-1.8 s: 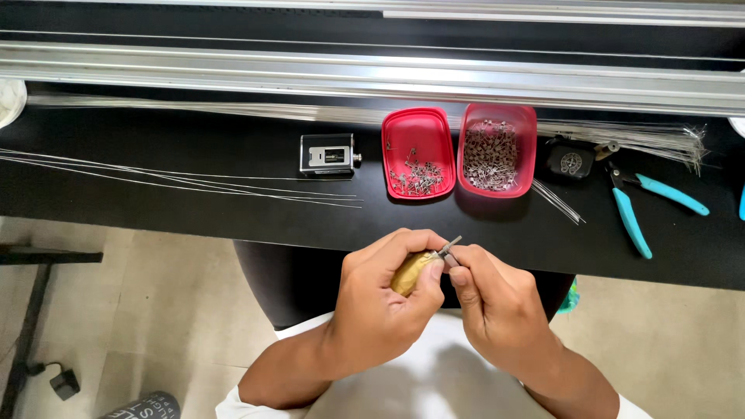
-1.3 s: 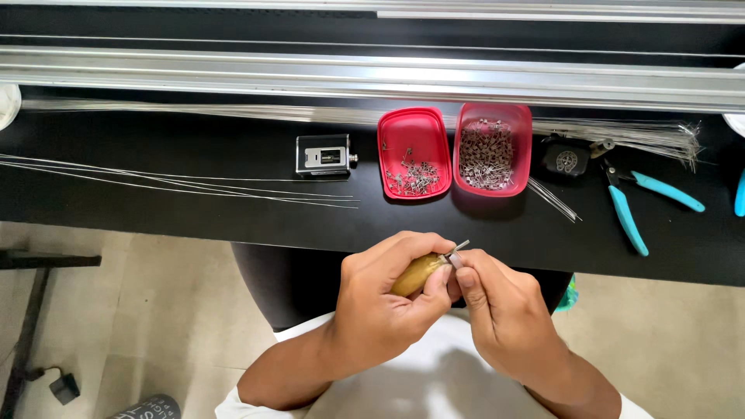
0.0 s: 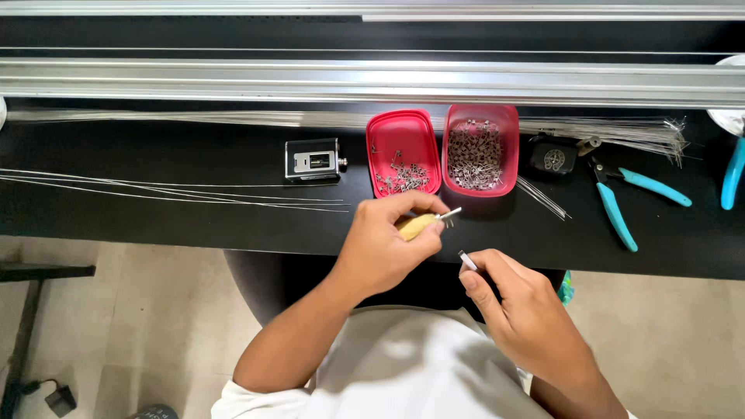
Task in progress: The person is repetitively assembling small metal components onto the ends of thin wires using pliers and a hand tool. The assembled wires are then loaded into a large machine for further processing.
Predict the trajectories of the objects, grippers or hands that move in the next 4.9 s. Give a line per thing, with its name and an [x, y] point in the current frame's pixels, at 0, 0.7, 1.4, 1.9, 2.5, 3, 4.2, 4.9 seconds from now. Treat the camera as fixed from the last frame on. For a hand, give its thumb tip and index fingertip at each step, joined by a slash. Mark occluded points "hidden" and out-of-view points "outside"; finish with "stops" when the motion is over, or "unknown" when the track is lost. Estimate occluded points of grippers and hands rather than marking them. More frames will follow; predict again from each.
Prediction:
wooden-handled awl: [418, 226] [400, 143] [391, 165] [385, 199] [408, 270] [413, 277] [410, 269] [411, 270]
black-handled flat-nose pliers: [469, 263] [467, 284] [466, 290] [500, 260] [520, 251] [512, 242] [473, 268] [453, 261]
small metal wire component: hidden hidden hidden [421, 212] [469, 243] [472, 249] [438, 249] [441, 253]
left hand: [437, 229]/[445, 218] [391, 158]/[388, 158] [389, 177]/[382, 177] [416, 211]/[417, 213] [434, 264]/[451, 234] [434, 271]/[461, 244] [421, 261]/[429, 242] [422, 266]/[428, 249]
right hand: [468, 276]/[466, 278] [448, 291]/[455, 285] [444, 298]/[452, 295] [465, 243]/[462, 240] [485, 249]/[486, 234] [487, 246]/[487, 220] [465, 277]/[457, 268] [458, 274]/[441, 267]

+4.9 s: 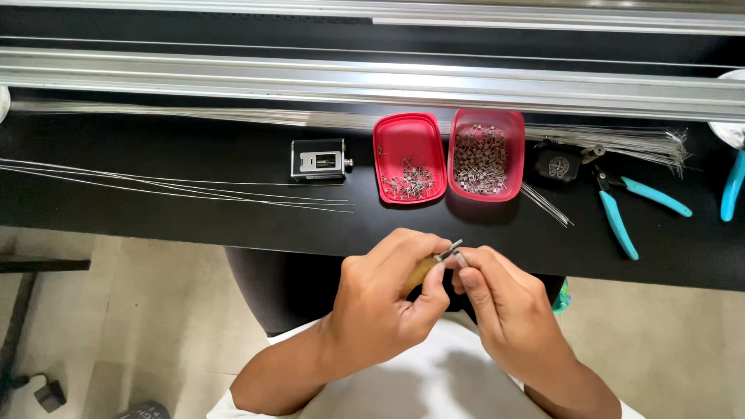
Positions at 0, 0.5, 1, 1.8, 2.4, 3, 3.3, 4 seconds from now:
wooden-handled awl: [423, 269] [421, 276] [426, 280] [429, 227] [401, 152] [387, 133] [407, 192] [445, 272]
black-handled flat-nose pliers: [462, 262] [456, 267] [462, 271] [505, 262] [451, 314] [451, 310] [513, 258] [547, 260]
small metal wire component: [452, 253] [449, 258] [456, 265] [460, 221] hidden hidden hidden hidden
small metal wire component: hidden hidden hidden hidden hidden hidden [448, 208] [498, 244]
left hand: [434, 265]/[441, 248] [436, 269]/[447, 256] [447, 279]/[456, 258] [451, 228]/[458, 218] [406, 159]/[395, 165] [400, 136]/[380, 151] [441, 205]/[434, 207] [473, 267]/[496, 239]
right hand: [468, 275]/[449, 268] [464, 279]/[451, 272] [470, 282]/[457, 286] [489, 287]/[479, 227] [460, 326]/[408, 292] [464, 326]/[415, 290] [477, 242]/[484, 224] [501, 249]/[506, 244]

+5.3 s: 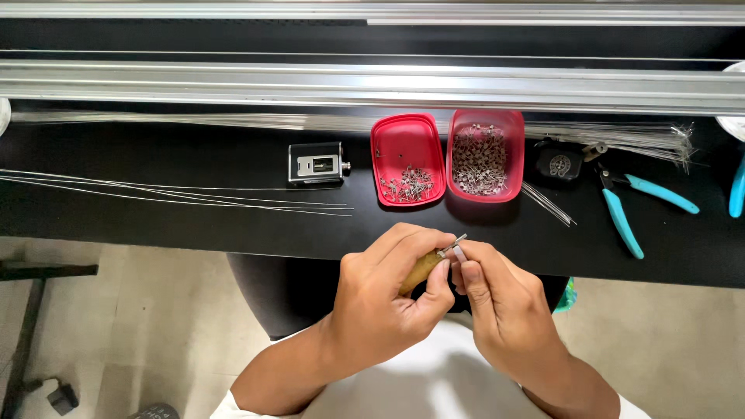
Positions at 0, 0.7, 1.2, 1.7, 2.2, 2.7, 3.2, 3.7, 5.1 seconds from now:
wooden-handled awl: [423, 268] [415, 277] [414, 275] [416, 271] [439, 197] [397, 154] [403, 250] [413, 291] [408, 281]
black-handled flat-nose pliers: [460, 255] [450, 267] [451, 263] [455, 256] [498, 267] [474, 288] [507, 260] [517, 265] [450, 265]
small metal wire component: hidden hidden hidden hidden hidden hidden [450, 239] [466, 264] [442, 259]
left hand: [437, 261]/[446, 241] [430, 268]/[437, 249] [435, 273]/[443, 253] [434, 268]/[445, 252] [456, 199]/[476, 176] [393, 164]/[385, 165] [438, 243]/[438, 243] [447, 299]/[445, 268] [428, 275]/[436, 256]
right hand: [470, 268]/[450, 257] [458, 276]/[446, 274] [458, 273]/[448, 280] [464, 266]/[447, 273] [484, 288]/[471, 256] [472, 306]/[447, 280] [479, 258]/[468, 240] [483, 269]/[478, 261] [456, 280]/[440, 262]

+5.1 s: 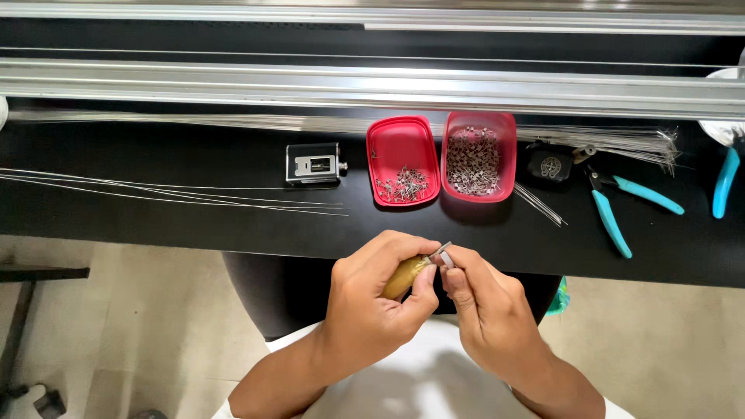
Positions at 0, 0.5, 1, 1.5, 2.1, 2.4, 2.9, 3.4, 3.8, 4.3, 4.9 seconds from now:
wooden-handled awl: [406, 275] [403, 271] [406, 275] [411, 276] [403, 213] [395, 160] [387, 152] [408, 246] [419, 268] [416, 269] [427, 275]
black-handled flat-nose pliers: [447, 261] [452, 264] [446, 267] [449, 266] [480, 268] [468, 270] [472, 257] [513, 250] [513, 250] [487, 263] [461, 266]
small metal wire component: hidden hidden hidden hidden hidden hidden hidden [464, 242] [475, 249] [450, 245] [452, 259]
left hand: [426, 268]/[434, 250] [418, 263]/[427, 246] [426, 269]/[438, 260] [431, 272]/[440, 256] [424, 217]/[434, 207] [403, 166]/[392, 173] [404, 152]/[403, 156] [448, 247]/[456, 217] [450, 265]/[467, 249] [433, 258]/[441, 240] [434, 268]/[445, 255]
right hand: [453, 275]/[437, 258] [458, 278]/[442, 264] [455, 278]/[442, 267] [457, 275]/[446, 289] [490, 265]/[467, 276] [478, 270]/[457, 283] [468, 268]/[459, 277] [477, 243]/[473, 237] [485, 249]/[476, 245] [481, 280]/[469, 251] [469, 278]/[453, 274]

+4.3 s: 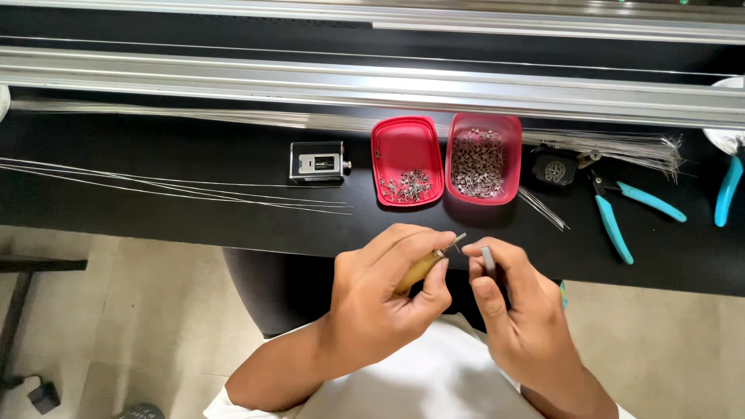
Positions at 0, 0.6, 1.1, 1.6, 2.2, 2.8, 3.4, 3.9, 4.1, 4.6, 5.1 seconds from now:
wooden-handled awl: [420, 269] [432, 276] [425, 275] [424, 278] [423, 253] [458, 171] [484, 215] [474, 215] [449, 225] hidden hidden
black-handled flat-nose pliers: [490, 264] [464, 267] [459, 269] [461, 268] [464, 253] [510, 230] [512, 233] [512, 233] [512, 233] hidden hidden
blue-handled cutters: [731, 180] [731, 180] [731, 180] [731, 180] [731, 180] [731, 180] outside outside hidden hidden hidden
small metal wire component: [455, 246] [456, 259] [452, 257] [454, 263] [457, 245] hidden hidden hidden hidden hidden hidden
left hand: [437, 258]/[447, 240] [439, 268]/[450, 256] [440, 269]/[446, 252] [443, 275]/[454, 258] [445, 253]/[455, 245] [472, 170]/[488, 155] [478, 225]/[481, 214] [471, 225]/[473, 203] [459, 243]/[452, 205] [88, 14]/[92, 14] outside
right hand: [485, 282]/[473, 252] [473, 279]/[455, 274] [470, 282]/[454, 274] [468, 281]/[458, 284] [477, 262]/[456, 260] [498, 233]/[492, 208] outside [744, 191]/outside [542, 207]/[523, 136] [220, 80]/[153, 19] outside

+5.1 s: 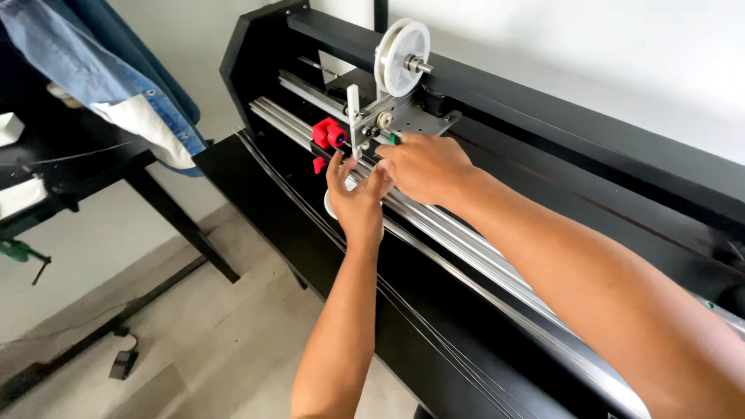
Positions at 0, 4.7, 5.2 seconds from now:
left hand: [380, 165]/[339, 155] [577, 140]/[598, 129] unknown
right hand: [387, 162]/[384, 158] outside outside

